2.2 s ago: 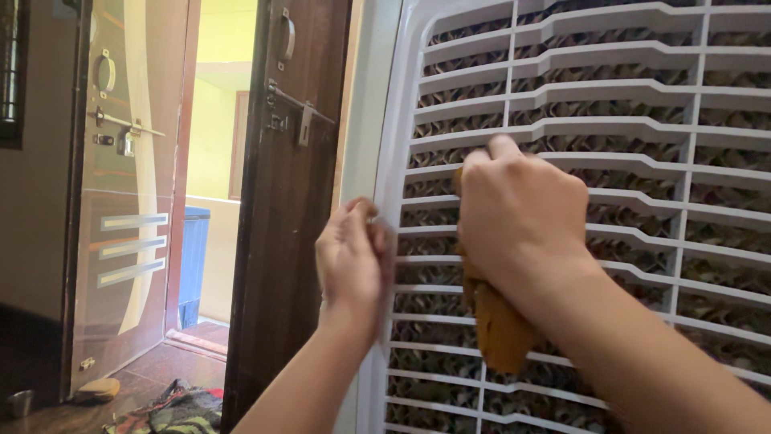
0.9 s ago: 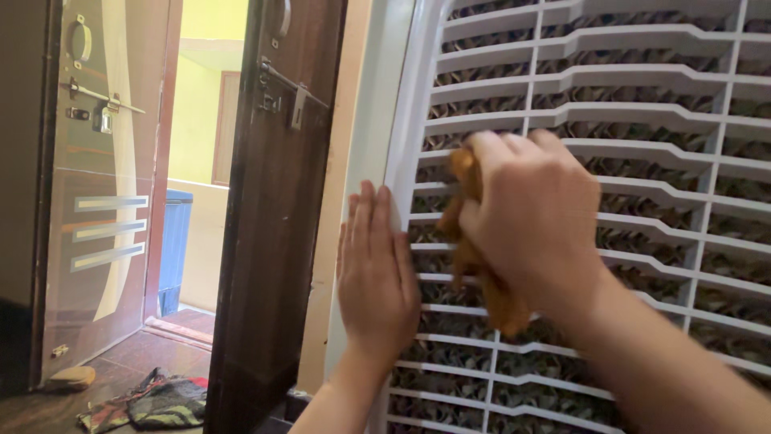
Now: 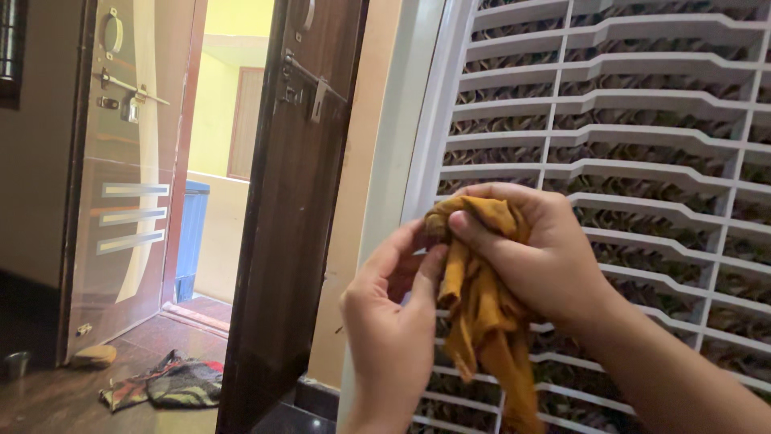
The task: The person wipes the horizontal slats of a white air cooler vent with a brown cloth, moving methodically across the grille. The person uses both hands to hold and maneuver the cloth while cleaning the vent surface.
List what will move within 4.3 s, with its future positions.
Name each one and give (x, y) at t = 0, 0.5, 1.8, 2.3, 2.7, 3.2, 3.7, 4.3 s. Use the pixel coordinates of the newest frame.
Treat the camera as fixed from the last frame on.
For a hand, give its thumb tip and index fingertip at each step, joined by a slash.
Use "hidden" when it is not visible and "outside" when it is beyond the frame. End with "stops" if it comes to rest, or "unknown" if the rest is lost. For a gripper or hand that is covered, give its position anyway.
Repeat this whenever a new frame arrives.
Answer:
mustard-brown cleaning cloth: (484, 283) (535, 294) (467, 325) (523, 335) (440, 297) (530, 385) (435, 370) (509, 333)
left hand: (436, 250)/(422, 219) (383, 277)/(357, 271) (437, 291)/(427, 225) (432, 298)/(427, 234) (442, 313)/(404, 230) (429, 308)/(405, 237) (423, 308)/(393, 229) (430, 294)/(411, 236)
right hand: (456, 221)/(446, 212) (508, 224)/(490, 218) (459, 209)/(464, 205) (513, 204)/(519, 207) (445, 208)/(444, 199) (517, 258)/(508, 247) (421, 224)/(426, 214) (515, 229)/(525, 211)

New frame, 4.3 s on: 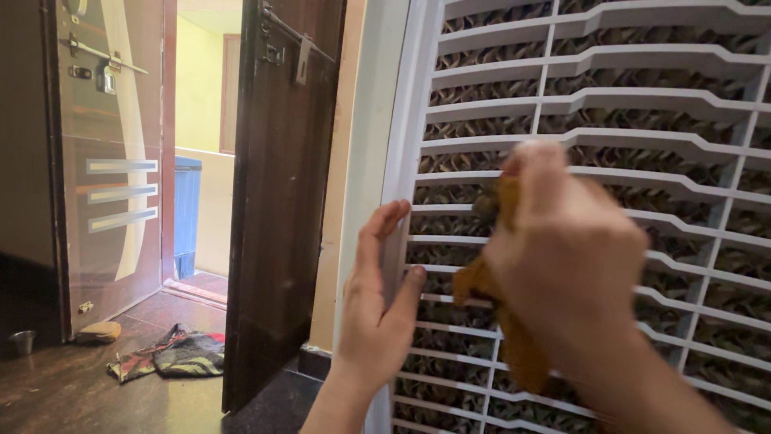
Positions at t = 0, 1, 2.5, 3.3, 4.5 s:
mustard-brown cleaning cloth: (506, 307) (553, 259) (548, 265) (539, 265) (530, 263)
left hand: (418, 267)/(395, 203) (440, 220)/(432, 222) (426, 200)/(423, 205) (414, 221)/(431, 219) (312, 253)/(314, 207)
right hand: (513, 190)/(524, 168) (575, 166)/(594, 140) (551, 178)/(580, 143) (548, 181)/(574, 143) (539, 181)/(564, 146)

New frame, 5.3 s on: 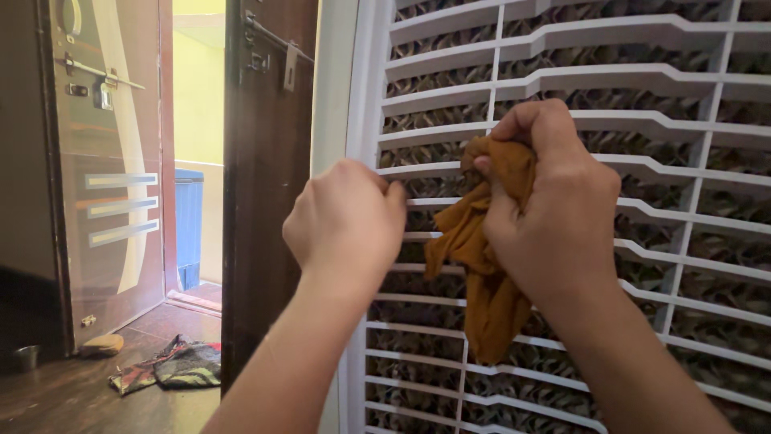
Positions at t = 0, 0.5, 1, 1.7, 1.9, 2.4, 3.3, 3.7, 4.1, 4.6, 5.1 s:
mustard-brown cleaning cloth: (484, 247) (479, 251) (477, 251) (483, 251) (484, 250) (478, 254) (478, 265) (478, 260) (474, 258) (447, 351) (484, 338)
left hand: (396, 189)/(385, 198) (392, 194)/(393, 197) (348, 214)/(366, 217) (322, 215)/(333, 187) (297, 215)/(272, 144) (401, 193)/(385, 202) (398, 186)/(398, 188) (412, 189)/(399, 196) (377, 192)/(395, 202) (387, 243)/(350, 182) (369, 263)/(338, 190)
right hand: (489, 163)/(509, 133) (490, 161)/(510, 134) (487, 165)/(500, 136) (485, 170)/(506, 137) (486, 171)/(506, 139) (485, 169)/(504, 138) (492, 179)/(500, 141) (497, 179)/(502, 143) (489, 178)/(497, 140) (415, 185)/(424, 184) (434, 185)/(439, 190)

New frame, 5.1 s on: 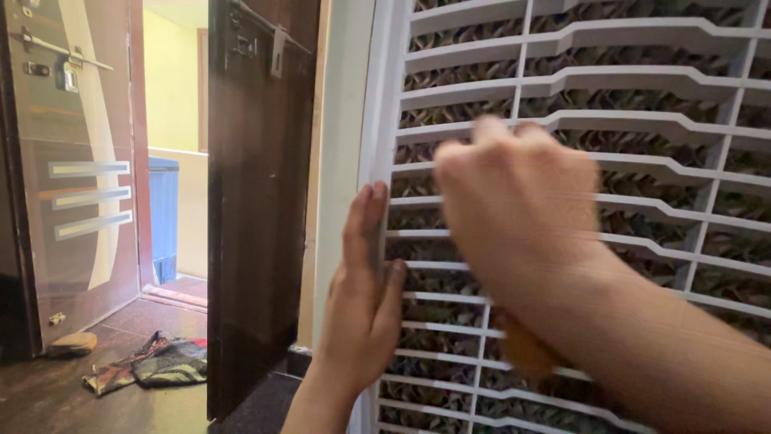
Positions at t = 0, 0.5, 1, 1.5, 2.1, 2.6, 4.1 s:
mustard-brown cleaning cloth: (525, 347) (437, 296) (421, 277) (652, 299) (692, 327) (751, 339) (738, 338)
left hand: (393, 266)/(362, 186) (400, 281)/(357, 203) (390, 278)/(352, 209) (473, 272)/(447, 211) (531, 232)/(521, 193) (528, 207)/(500, 225) (494, 202)/(481, 206)
right hand: (465, 180)/(470, 185) (414, 187)/(403, 171) (416, 177)/(403, 160) (650, 206)/(668, 147) (654, 216)/(664, 201) (718, 250)/(718, 222) (705, 249)/(724, 209)

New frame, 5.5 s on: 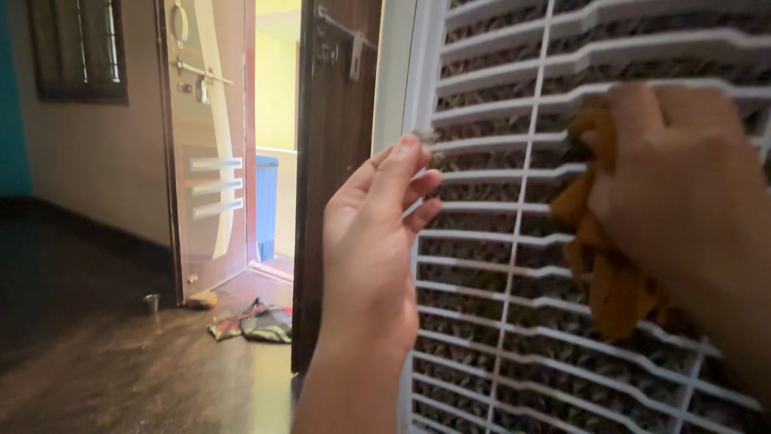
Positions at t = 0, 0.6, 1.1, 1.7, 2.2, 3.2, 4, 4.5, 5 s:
mustard-brown cleaning cloth: (600, 247) (587, 239) (583, 238) (598, 307) (652, 330) (670, 360) (745, 370) outside (685, 342)
left hand: (405, 151)/(421, 152) (448, 163)/(460, 166) (405, 188)/(383, 165) (516, 213)/(504, 171) (505, 220)/(497, 184) (538, 234)/(517, 196) (546, 243)/(525, 202) (644, 251)/(610, 223) (610, 253)/(607, 234)
right hand: (596, 153)/(604, 124) (592, 131)/(618, 123) (597, 140)/(612, 114) (569, 164)/(567, 145) (601, 170)/(601, 153) (676, 195)/(674, 181) (714, 220)/(697, 188) outside (684, 291)/(681, 265)

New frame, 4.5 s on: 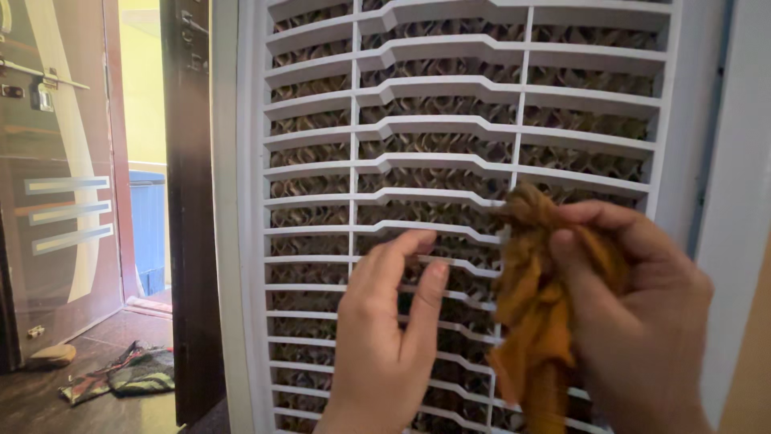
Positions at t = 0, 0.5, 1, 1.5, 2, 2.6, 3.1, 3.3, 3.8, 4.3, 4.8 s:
mustard-brown cleaning cloth: (542, 301) (482, 340) (522, 310) (558, 289) (621, 341) (661, 314) (650, 300) (653, 301) (647, 311) (641, 308) (656, 305)
left hand: (438, 265)/(426, 240) (423, 268)/(424, 250) (322, 254)/(323, 193) (474, 277)/(460, 220) (501, 235)/(493, 185) (528, 206)/(520, 224) (523, 194)/(510, 207) (523, 187)/(515, 210) (496, 192)/(490, 198) (523, 197)/(510, 220) (539, 190)/(535, 216)
right hand: (561, 240)/(560, 224) (483, 294)/(481, 272) (529, 241)/(535, 215) (566, 225)/(545, 180) (575, 256)/(570, 188) (682, 217)/(678, 177) (672, 219)/(652, 171) (670, 222)/(652, 174) (660, 228)/(652, 185) (636, 194)/(629, 160) (639, 217)/(656, 178)

